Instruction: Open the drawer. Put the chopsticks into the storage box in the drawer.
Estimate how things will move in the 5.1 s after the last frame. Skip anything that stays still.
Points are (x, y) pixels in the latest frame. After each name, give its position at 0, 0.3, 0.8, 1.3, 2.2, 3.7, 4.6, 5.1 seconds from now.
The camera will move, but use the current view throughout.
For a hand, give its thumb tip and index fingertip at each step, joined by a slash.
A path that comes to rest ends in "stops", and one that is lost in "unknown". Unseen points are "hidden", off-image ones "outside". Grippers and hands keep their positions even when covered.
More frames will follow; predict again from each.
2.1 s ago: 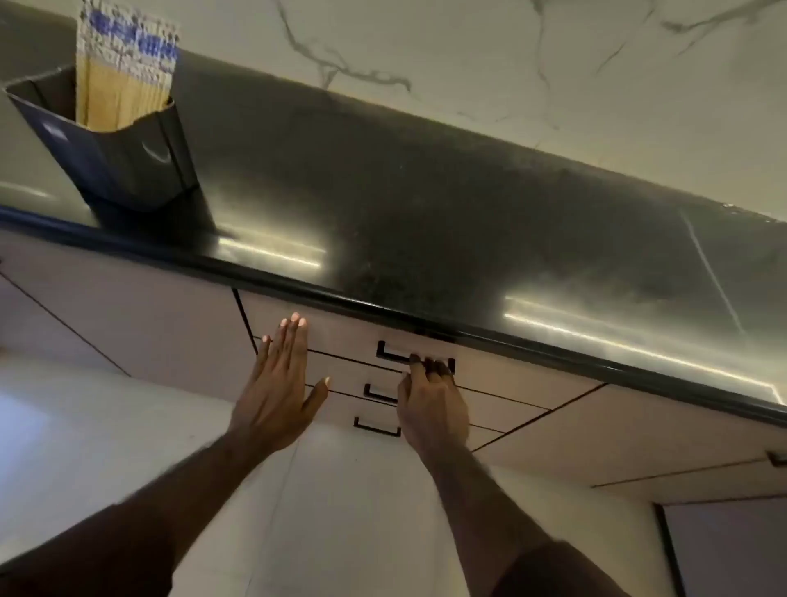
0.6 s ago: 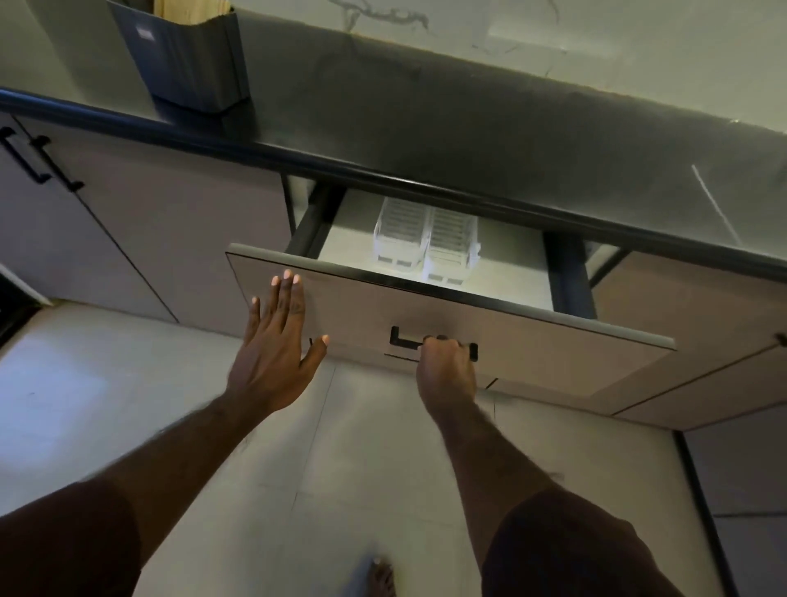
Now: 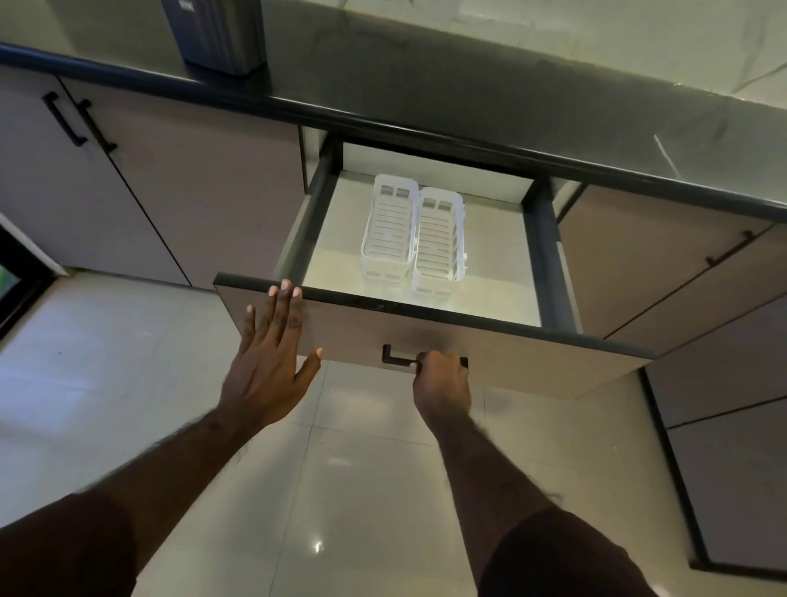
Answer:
kitchen drawer with black handle: (428, 283) (426, 292) (441, 273) stops
left hand: (321, 348)/(294, 292) (324, 377)/(295, 318) (344, 344)/(303, 264) (136, 31)/outside outside outside outside outside
right hand: (414, 370)/(419, 365) (417, 390)/(420, 381) (409, 339)/(422, 327) (208, 6)/outside outside outside outside outside

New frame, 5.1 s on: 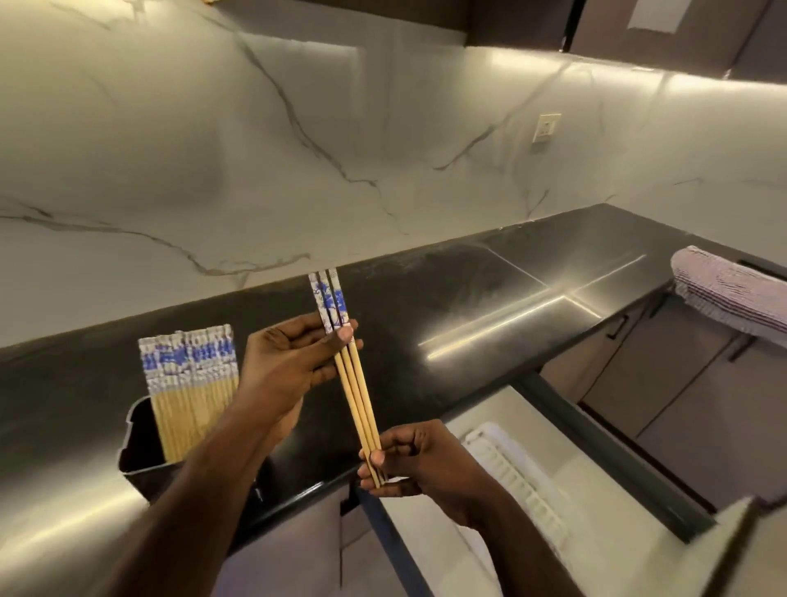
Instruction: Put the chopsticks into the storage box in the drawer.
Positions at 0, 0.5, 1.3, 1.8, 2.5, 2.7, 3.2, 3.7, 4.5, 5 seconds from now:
bunch of blue-patterned wooden chopsticks: (350, 375) (479, 494) (479, 520) (472, 534) (470, 538) (470, 530) stops
bunch of blue-patterned wooden chopsticks: hidden hidden hidden hidden hidden hidden hidden (144, 411) (152, 406) (154, 305)
left hand: (343, 335)/(343, 317) (484, 453)/(478, 444) (470, 498)/(472, 482) (475, 519)/(482, 489) (483, 517)/(474, 514) (493, 486)/(487, 480) (392, 356)/(397, 354) (135, 354)/(127, 342) (158, 367)/(152, 351) (134, 243)/(139, 224)
right hand: (372, 455)/(360, 449) (528, 577)/(518, 579) (524, 556)/(524, 563) (506, 558)/(513, 555) (503, 541)/(503, 533) (507, 504)/(506, 498) (421, 376)/(418, 371) (184, 382)/(181, 369) (156, 394)/(160, 376) (186, 359)/(178, 351)

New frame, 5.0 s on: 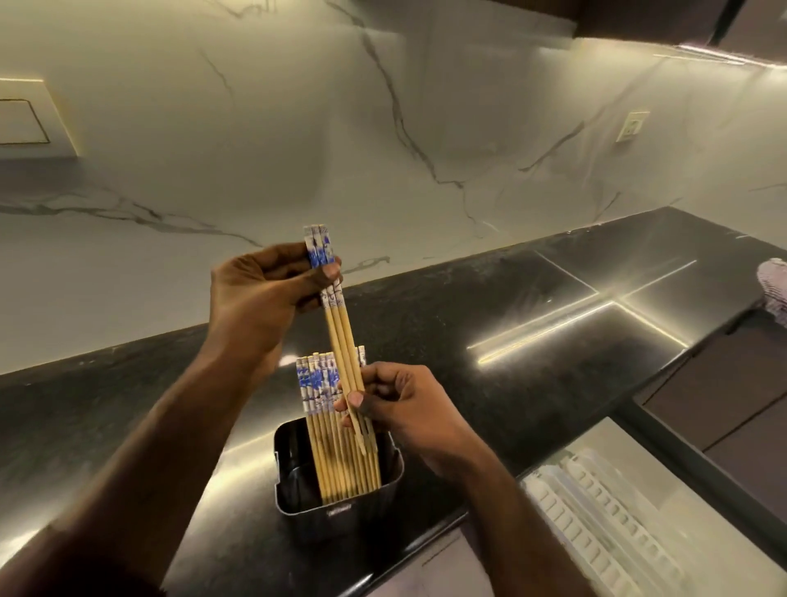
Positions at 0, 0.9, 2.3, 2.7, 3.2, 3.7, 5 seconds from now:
bunch of blue-patterned wooden chopsticks: (341, 338) (730, 528) (590, 553) (590, 558) (597, 562) (673, 596) hidden
left hand: (330, 270)/(325, 246) (734, 492)/(708, 471) (584, 550)/(580, 517) (586, 554)/(577, 527) (590, 558)/(581, 539) (681, 539)/(657, 512) (307, 387)/(294, 354)
right hand: (356, 394)/(344, 383) (747, 583)/(733, 578) (615, 568)/(609, 570) (608, 570)/(604, 549) (615, 567)/(615, 552) (703, 551)/(691, 521) (324, 416)/(318, 393)

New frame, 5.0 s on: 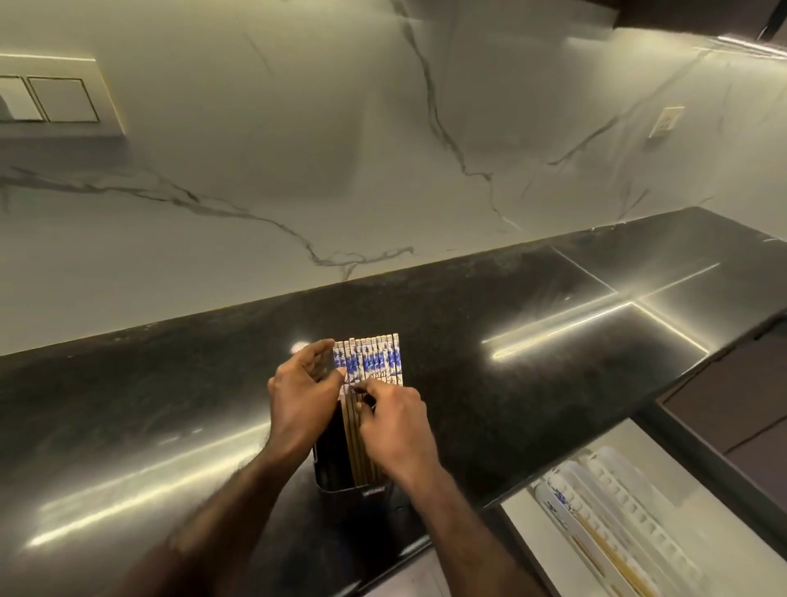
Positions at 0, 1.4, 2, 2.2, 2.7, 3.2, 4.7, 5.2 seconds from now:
bunch of blue-patterned wooden chopsticks: (349, 416) (467, 342) outside outside (731, 567) (643, 540) (610, 542) (648, 563)
left hand: (343, 372)/(330, 339) (464, 275)/(457, 242) outside/(752, 447) (780, 510)/(761, 484) (690, 499)/(676, 489) (608, 498)/(593, 479) (584, 525)/(577, 513) (648, 515)/(633, 496)
right hand: (359, 401)/(353, 378) (459, 390)/(447, 388) outside outside outside (666, 571)/(677, 572) (618, 582)/(619, 549) (676, 548)/(673, 525)

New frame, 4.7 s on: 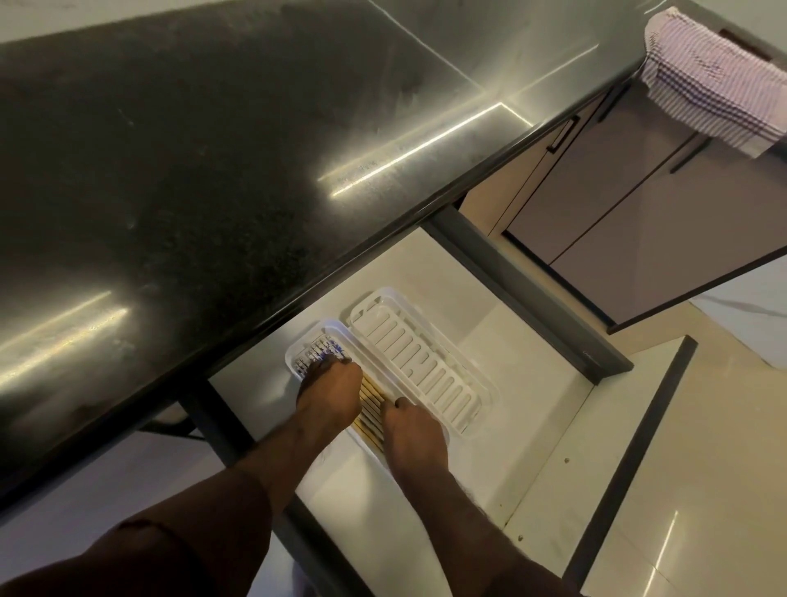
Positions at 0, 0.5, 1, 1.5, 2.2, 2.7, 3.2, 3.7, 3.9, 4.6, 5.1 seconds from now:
bunch of blue-patterned wooden chopsticks: (373, 400) (382, 430) (382, 430) hidden hidden hidden hidden hidden hidden hidden hidden
left hand: (348, 389)/(346, 374) (373, 381)/(367, 356) (225, 473)/(221, 376) unknown
right hand: (372, 443)/(384, 404) (397, 416)/(404, 384) (309, 491)/(291, 393) unknown

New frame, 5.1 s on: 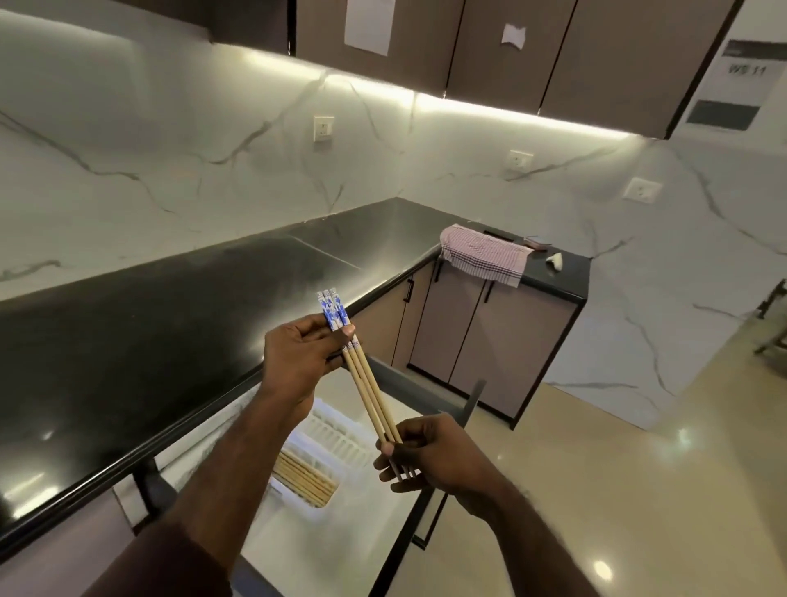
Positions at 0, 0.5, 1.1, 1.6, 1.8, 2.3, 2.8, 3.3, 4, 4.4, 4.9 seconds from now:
bunch of blue-patterned wooden chopsticks: (366, 388) (357, 385) (335, 418) (323, 445) (325, 448) (325, 446) (333, 440) hidden hidden hidden hidden
left hand: (349, 329)/(346, 317) (345, 366)/(343, 364) (337, 413)/(322, 408) (332, 436)/(311, 432) (330, 441)/(309, 436) (325, 442)/(316, 443) (331, 422)/(325, 419) (315, 386)/(306, 367) (155, 474)/(117, 422) outside outside
right hand: (380, 443)/(376, 447) (375, 416)/(373, 423) (360, 442)/(356, 443) (339, 461)/(347, 461) (348, 455)/(347, 459) (336, 453)/(333, 449) (337, 423)/(334, 418) (313, 376)/(319, 360) (195, 434)/(185, 401) outside outside

